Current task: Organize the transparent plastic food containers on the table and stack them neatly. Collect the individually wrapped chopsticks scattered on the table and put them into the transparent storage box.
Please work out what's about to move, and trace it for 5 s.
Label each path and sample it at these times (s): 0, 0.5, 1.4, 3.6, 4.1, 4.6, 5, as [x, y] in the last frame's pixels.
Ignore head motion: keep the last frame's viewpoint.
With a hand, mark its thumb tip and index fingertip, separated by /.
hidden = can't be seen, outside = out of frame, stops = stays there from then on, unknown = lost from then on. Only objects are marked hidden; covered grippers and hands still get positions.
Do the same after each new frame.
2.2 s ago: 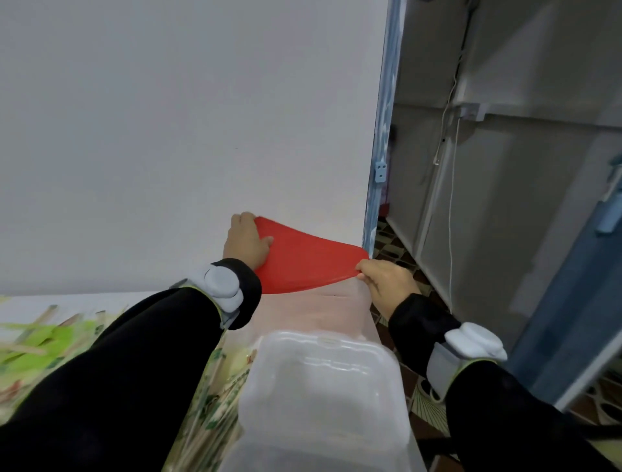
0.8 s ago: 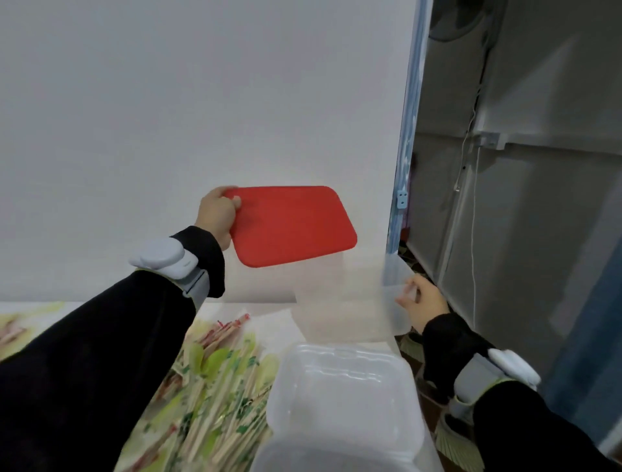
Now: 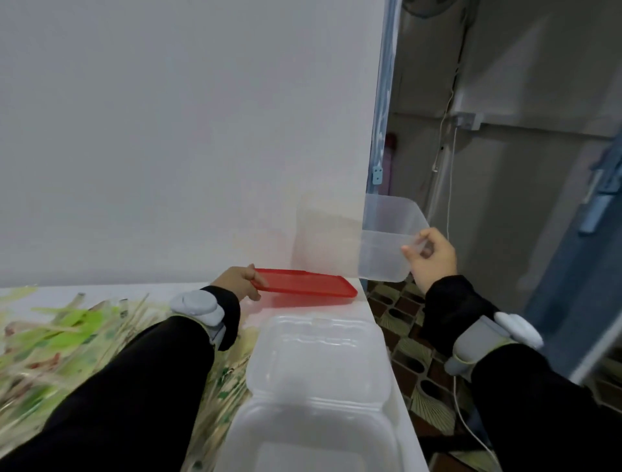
red plastic lid: [301, 284] [305, 299] stops
transparent storage box: [360, 236] [318, 255] [312, 272] [141, 364] stops
bundle of green-printed wrapped chopsticks: [224, 394] [224, 394] [224, 394] [119, 411] [11, 409] outside outside
left hand: [251, 302]/[265, 290] [265, 241]/[269, 252] [260, 252]/[272, 263] [158, 395]/[167, 356] [111, 370]/[99, 361] [103, 398]/[114, 331] [11, 287]/[70, 265]
right hand: [401, 246]/[413, 244] [362, 263]/[368, 256] [352, 260]/[360, 265] unknown

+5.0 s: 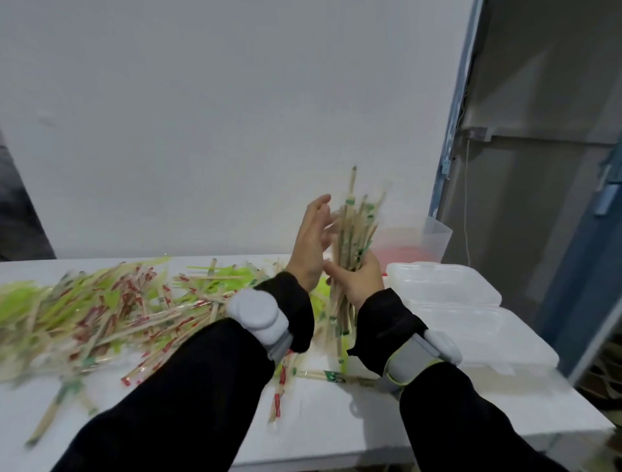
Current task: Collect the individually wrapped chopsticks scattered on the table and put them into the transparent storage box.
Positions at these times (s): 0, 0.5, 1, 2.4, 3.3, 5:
bundle of green-printed wrapped chopsticks: [348, 263] [337, 298] [337, 293] [399, 218] [401, 250] [406, 249]
left hand: [330, 200]/[337, 197] [370, 234]/[370, 213] [364, 241]/[359, 214] [375, 254]/[375, 244] [388, 249]/[378, 248] [305, 285]/[297, 282]
right hand: [322, 262]/[333, 254] [307, 293]/[322, 281] [321, 275]/[317, 272] [380, 199]/[382, 206] [411, 232]/[414, 245] [344, 290]/[341, 290]

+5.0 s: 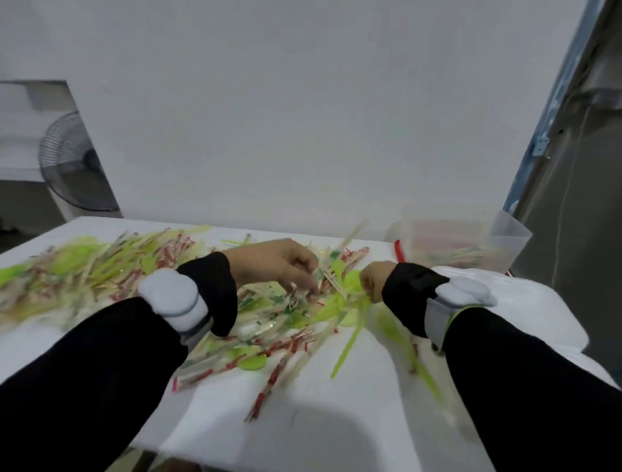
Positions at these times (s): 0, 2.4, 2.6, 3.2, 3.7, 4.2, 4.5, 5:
bundle of green-printed wrapped chopsticks: hidden [355, 282] [352, 286] [344, 248] [419, 209] [365, 267] [370, 275] [370, 282]
left hand: [316, 286]/[305, 283] [317, 279]/[305, 268] [304, 274]/[305, 264] [303, 195]/[308, 183] [313, 247]/[317, 245] [357, 231]/[386, 238] [407, 208]/[377, 169] [347, 229]/[358, 229]
right hand: [372, 290]/[371, 288] [350, 262]/[349, 261] [353, 278]/[347, 276] [334, 205]/[332, 233] [400, 204]/[402, 207] [342, 275]/[353, 254] [347, 288]/[351, 291] [353, 264]/[358, 261]

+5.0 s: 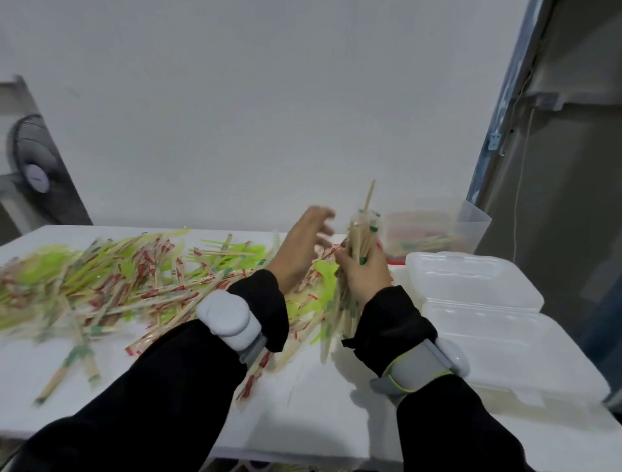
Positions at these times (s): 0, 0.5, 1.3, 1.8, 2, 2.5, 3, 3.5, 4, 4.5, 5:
bundle of green-printed wrapped chopsticks: [354, 268] [351, 260] [354, 250] [351, 242] [345, 243] [347, 250] [344, 263] [348, 275] [383, 196] [426, 208] [433, 224]
left hand: [331, 218]/[341, 219] [306, 297]/[298, 294] [282, 257]/[277, 257] [311, 248]/[319, 255] [324, 249]/[337, 251] [340, 261]/[338, 254] [355, 299]/[361, 274] [368, 314]/[366, 288] [356, 236]/[357, 235] [408, 208]/[407, 210] [407, 225]/[403, 224]
right hand: [337, 251]/[342, 248] [332, 251]/[337, 251] [339, 250]/[341, 245] [324, 232]/[333, 233] [325, 230]/[329, 233] [331, 239]/[334, 242] [327, 244]/[328, 243] [319, 271]/[326, 269] [368, 180]/[384, 195] [470, 219]/[468, 233] [465, 216]/[463, 222]

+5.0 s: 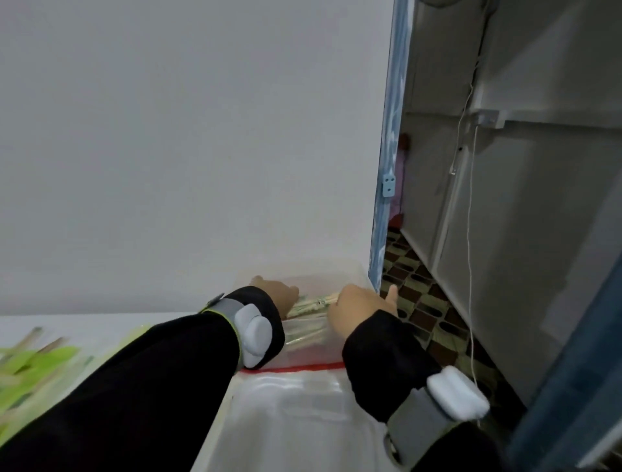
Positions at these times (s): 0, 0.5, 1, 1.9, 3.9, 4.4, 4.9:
bundle of green-printed wrapped chopsticks: [311, 307] [305, 314] [298, 322] stops

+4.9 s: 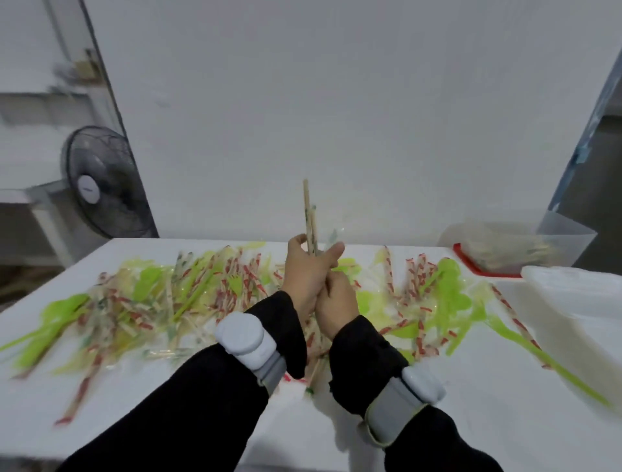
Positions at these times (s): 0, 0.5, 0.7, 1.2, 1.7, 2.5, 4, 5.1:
bundle of green-printed wrapped chopsticks: [314, 268] [260, 234] [251, 243] [296, 259] [271, 259] [303, 266] [568, 228] [553, 224]
left hand: [338, 243]/[318, 242] [287, 250]/[280, 224] [276, 261]/[259, 227] [214, 358]/[255, 333] [223, 211]/[232, 213] [293, 316]/[277, 251] [537, 235]/[506, 242] [393, 217]/[390, 225]
right hand: [315, 273]/[307, 280] [241, 214]/[248, 231] [246, 216]/[243, 234] [292, 220]/[296, 237] [269, 213]/[282, 229] [317, 234]/[318, 240] [565, 229]/[552, 244] [406, 224]/[405, 236]

